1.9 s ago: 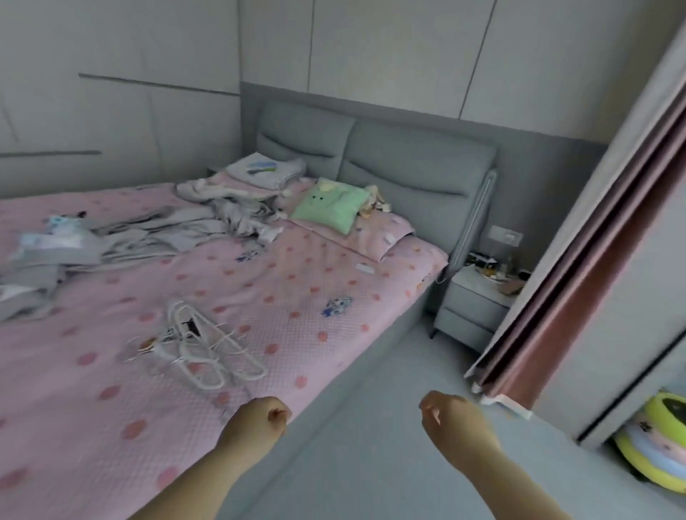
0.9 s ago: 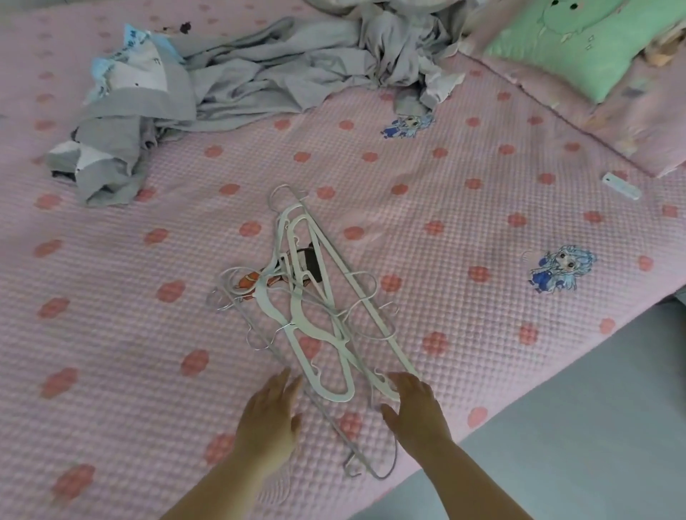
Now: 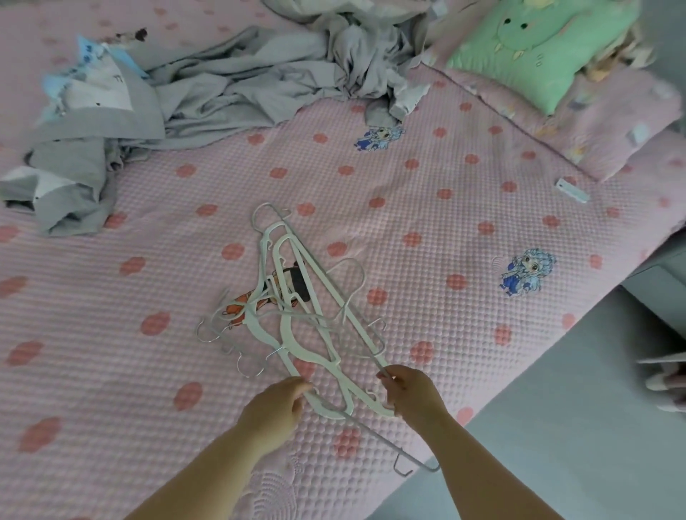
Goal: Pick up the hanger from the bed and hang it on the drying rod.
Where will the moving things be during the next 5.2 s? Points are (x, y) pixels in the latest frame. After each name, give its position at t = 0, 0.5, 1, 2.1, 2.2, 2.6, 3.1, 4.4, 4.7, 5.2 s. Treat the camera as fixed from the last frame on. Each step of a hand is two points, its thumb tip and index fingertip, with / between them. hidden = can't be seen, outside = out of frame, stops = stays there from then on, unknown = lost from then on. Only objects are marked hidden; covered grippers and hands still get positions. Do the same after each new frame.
gray wire hanger: (332, 359) (446, 308) hidden hidden hidden hidden hidden hidden hidden hidden
left hand: (301, 387)/(317, 370) (463, 220)/(464, 227) unknown
right hand: (381, 375)/(371, 380) (526, 345)/(504, 345) unknown

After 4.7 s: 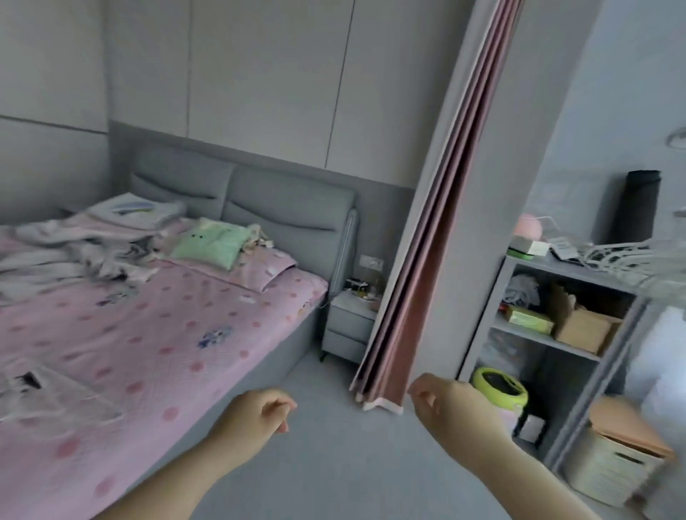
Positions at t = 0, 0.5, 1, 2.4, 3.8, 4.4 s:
gray wire hanger: hidden hidden (23, 368) (53, 294) outside hidden
left hand: (284, 405)/(298, 415) outside outside (38, 324)/(46, 334) outside unknown
right hand: (417, 387)/(408, 393) (155, 415)/(151, 413) (73, 413)/(71, 410) (87, 311)/(90, 324) unknown

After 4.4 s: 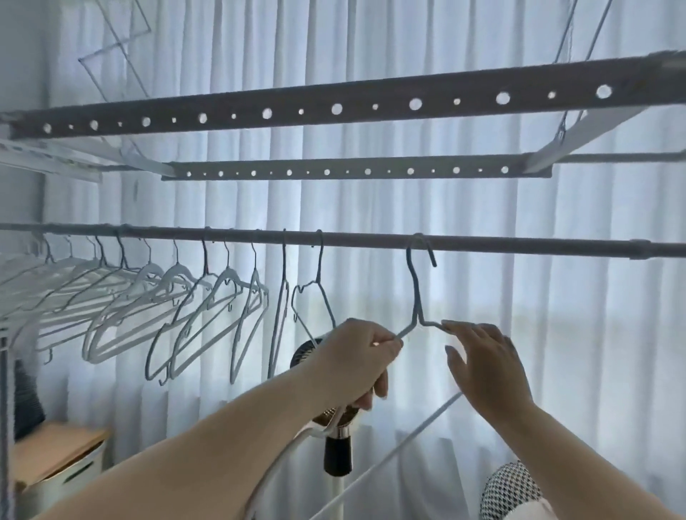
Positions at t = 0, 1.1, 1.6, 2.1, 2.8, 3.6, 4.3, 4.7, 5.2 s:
gray wire hanger: (391, 386) (350, 320) (353, 329) (361, 324) stops
left hand: (396, 335)/(407, 349) (345, 278)/(352, 289) (354, 289)/(353, 298) (183, 360)/(199, 355) unknown
right hand: (451, 370)/(445, 335) (418, 259)/(416, 229) (418, 266)/(413, 233) (295, 291)/(276, 263) unknown

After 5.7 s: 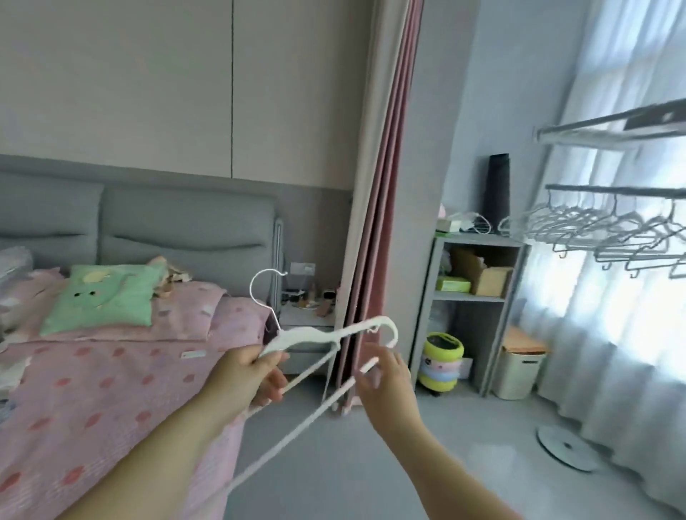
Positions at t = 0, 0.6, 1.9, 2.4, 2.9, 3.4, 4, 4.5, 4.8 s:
white plastic hanger: (300, 381) outside outside outside outside stops
left hand: (275, 351)/(288, 361) outside outside outside outside (630, 438)/(665, 467) outside outside outside
right hand: (358, 367)/(357, 341) outside outside outside outside outside outside outside outside

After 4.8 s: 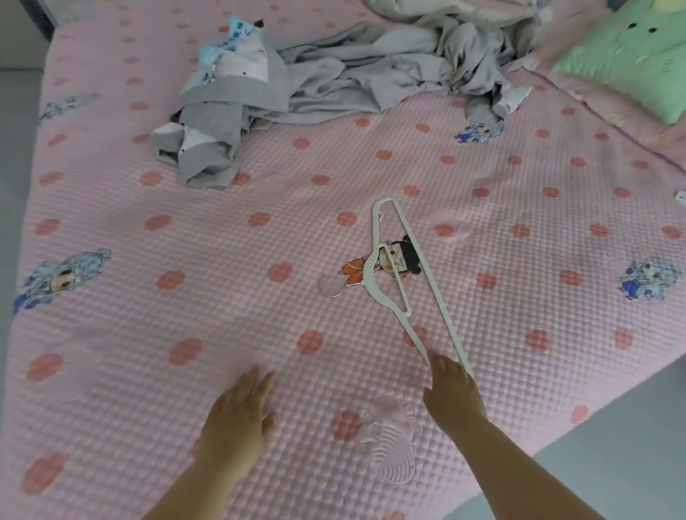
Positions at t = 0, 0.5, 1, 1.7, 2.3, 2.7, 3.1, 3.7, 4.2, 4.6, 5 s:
white plastic hanger: (407, 287) (420, 291) outside hidden hidden hidden hidden hidden hidden hidden hidden
left hand: (278, 402)/(270, 377) (279, 394)/(273, 360) outside unknown
right hand: (431, 377)/(427, 339) (429, 357)/(438, 360) outside unknown

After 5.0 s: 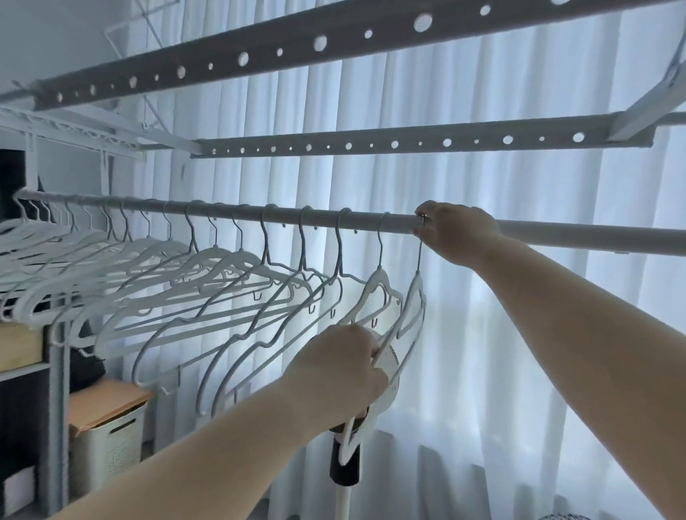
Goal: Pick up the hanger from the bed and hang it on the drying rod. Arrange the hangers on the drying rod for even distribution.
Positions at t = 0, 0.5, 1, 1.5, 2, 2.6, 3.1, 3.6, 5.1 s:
gray wire hanger: (300, 327) (300, 327) (300, 327) (300, 327) (300, 327) (300, 327) (306, 340) (310, 339) (294, 335)
white plastic hanger: (364, 316) (364, 316) (364, 316) (364, 316) (348, 332) (343, 336) stops
white plastic hanger: (399, 338) (391, 339) (391, 348) (386, 345) (367, 348) (367, 348) (360, 348) (334, 349) (308, 353)
left hand: (376, 364)/(375, 370) (362, 348)/(363, 355) (279, 386)/(276, 358) (253, 394)/(247, 353) (272, 365)/(268, 382) (291, 397)/(303, 373) (252, 402)/(253, 359) (246, 392)/(260, 372) (214, 395)/(203, 390)
right hand: (415, 218)/(419, 213) (415, 220)/(418, 212) (412, 224)/(417, 208) (411, 227)/(418, 209) (411, 222)/(429, 181) (314, 433)/(354, 377) (304, 427)/(333, 390) (268, 427)/(295, 405) (222, 415)/(209, 399)

